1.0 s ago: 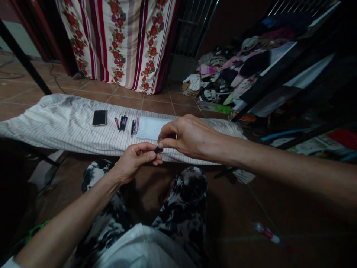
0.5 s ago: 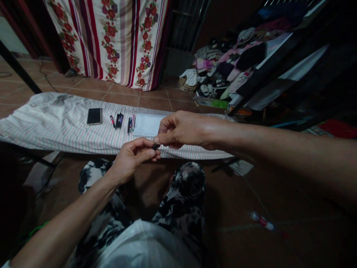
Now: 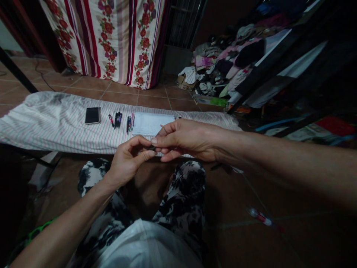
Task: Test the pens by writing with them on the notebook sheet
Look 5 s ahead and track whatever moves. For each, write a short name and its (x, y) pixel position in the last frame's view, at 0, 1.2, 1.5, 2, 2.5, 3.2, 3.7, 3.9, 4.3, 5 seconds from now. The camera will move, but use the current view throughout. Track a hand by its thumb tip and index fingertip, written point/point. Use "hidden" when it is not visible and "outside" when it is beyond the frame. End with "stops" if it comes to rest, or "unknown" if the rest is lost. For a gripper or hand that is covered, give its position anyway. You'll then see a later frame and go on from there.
black pen: (153, 148) (164, 163) (159, 173) (161, 179) (160, 180) (166, 183) (165, 195) (166, 193) (168, 183) (177, 170)
left hand: (158, 154)/(152, 148) (153, 162)/(165, 166) (162, 167)/(166, 173) (166, 177)/(166, 179) (165, 179)/(163, 179) (156, 182)/(163, 169) (160, 192)/(164, 195) (160, 190)/(167, 189) (159, 182)/(166, 177) (149, 174)/(155, 164)
right hand: (149, 146)/(154, 145) (169, 162)/(166, 163) (170, 177)/(167, 176) (179, 189)/(175, 189) unknown

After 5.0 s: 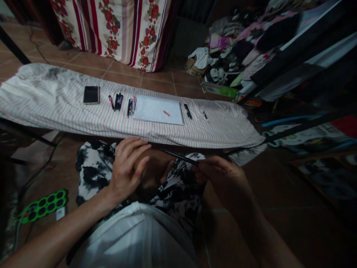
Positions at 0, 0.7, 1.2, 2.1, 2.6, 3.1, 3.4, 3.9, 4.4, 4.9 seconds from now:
black pen: (178, 156) (167, 168) (164, 131) (159, 101) (164, 94) (165, 95) (163, 97) (163, 101) stops
left hand: (148, 158)/(155, 148) (160, 167)/(167, 167) (159, 133)/(160, 132) (156, 103)/(157, 103) (153, 100)/(152, 99) (160, 94)/(160, 92) (160, 97)/(160, 97) (161, 105)/(165, 99) (160, 107)/(162, 108) (162, 105)/(164, 106)
right hand: (197, 163)/(198, 165) (177, 172)/(178, 175) (169, 131)/(171, 132) (167, 95)/(161, 98) (171, 96)/(168, 96) (176, 96)/(173, 97) (174, 97)/(171, 98) (172, 99)/(168, 101) (168, 102)/(162, 102) (170, 102)/(164, 102)

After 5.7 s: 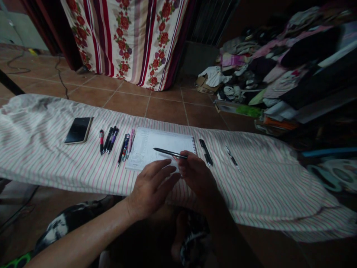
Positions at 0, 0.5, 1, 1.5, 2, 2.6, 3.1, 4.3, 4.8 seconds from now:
black pen: (171, 153) (163, 167) (163, 170) (165, 168) (165, 169) (166, 168) (165, 166) (166, 166) (159, 170)
left hand: (169, 182)/(181, 176) (163, 170)/(168, 166) (164, 173)/(171, 172) (161, 171)/(170, 163) (163, 171)/(173, 166) (164, 170)/(168, 170) (167, 170)/(171, 166) (158, 171)/(165, 162) (157, 171)/(158, 169)
right hand: (189, 156)/(184, 154) (175, 166)/(166, 167) (174, 168)/(163, 160) (174, 166)/(168, 168) (174, 167)/(166, 168) (172, 170)/(164, 166) (173, 165)/(167, 159) (181, 167)/(176, 166) (175, 171)/(166, 168)

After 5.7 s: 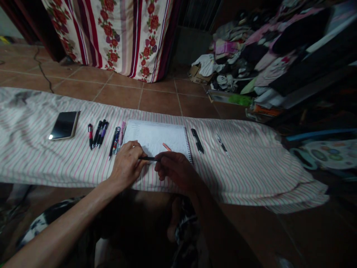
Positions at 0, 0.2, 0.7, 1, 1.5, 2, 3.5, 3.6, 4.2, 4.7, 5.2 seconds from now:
black pen: (148, 159) (150, 157) (148, 162) (146, 163) (147, 162) (153, 162) (152, 163) (153, 162) (157, 163) (155, 160) (157, 160)
left hand: (148, 158)/(145, 159) (149, 164)/(154, 155) (147, 165)/(150, 162) (146, 165)/(145, 164) (148, 161)/(146, 163) (147, 165)/(155, 162) (157, 166)/(160, 163) (157, 167)/(161, 160) (157, 166)/(168, 155) (157, 163)/(165, 150) (159, 163)/(166, 150)
right hand: (163, 160)/(156, 159) (165, 160)/(159, 159) (162, 160)/(157, 161) (162, 163)/(157, 164) (161, 163)/(157, 164) (166, 161)/(162, 163) (162, 160)/(159, 162) (164, 159)/(161, 160) (167, 156)/(155, 154) (165, 148)/(158, 157) (165, 148)/(160, 157)

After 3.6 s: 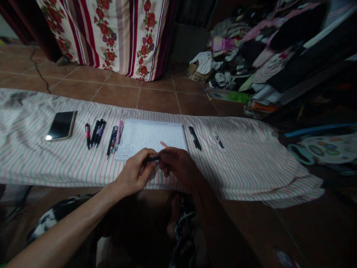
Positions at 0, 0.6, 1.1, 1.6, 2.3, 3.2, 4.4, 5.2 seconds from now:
black pen: (150, 159) (153, 160) (151, 157) (153, 157) (146, 153) (118, 139) (148, 154) (144, 153)
small orange pen part: (164, 144) (164, 144) (164, 144) (164, 144) (165, 145) (158, 140) (163, 137) (162, 137)
left hand: (153, 164)/(157, 158) (153, 163)/(163, 153) (153, 161)/(161, 148) (155, 161)/(162, 148) (151, 156)/(152, 144) (121, 141)/(123, 130) (153, 154)/(154, 144) (149, 152)/(152, 142)
right hand: (160, 156)/(156, 157) (162, 153)/(152, 151) (161, 146)/(154, 155) (160, 145)/(156, 155) (166, 143)/(168, 141) (158, 137)/(155, 140) (164, 136)/(163, 127) (163, 135)/(163, 131)

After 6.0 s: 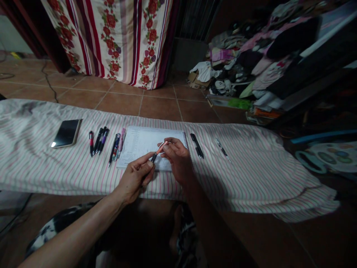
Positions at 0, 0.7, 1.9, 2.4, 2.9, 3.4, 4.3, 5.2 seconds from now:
black pen: (151, 163) (151, 164) (151, 174) (150, 170) (149, 172) (150, 174) (151, 172) (151, 169)
left hand: (156, 161)/(158, 152) (156, 163)/(158, 154) (158, 166)/(159, 166) (158, 164)/(159, 162) (155, 168)/(159, 166) (158, 168)/(160, 170) (160, 169)/(159, 171) (156, 165)/(158, 165)
right hand: (164, 146)/(165, 141) (162, 146)/(163, 142) (157, 151)/(156, 144) (158, 151)/(158, 144) (159, 150)/(158, 145) (158, 149)/(159, 148) (156, 146)/(163, 156) (154, 145)/(157, 148)

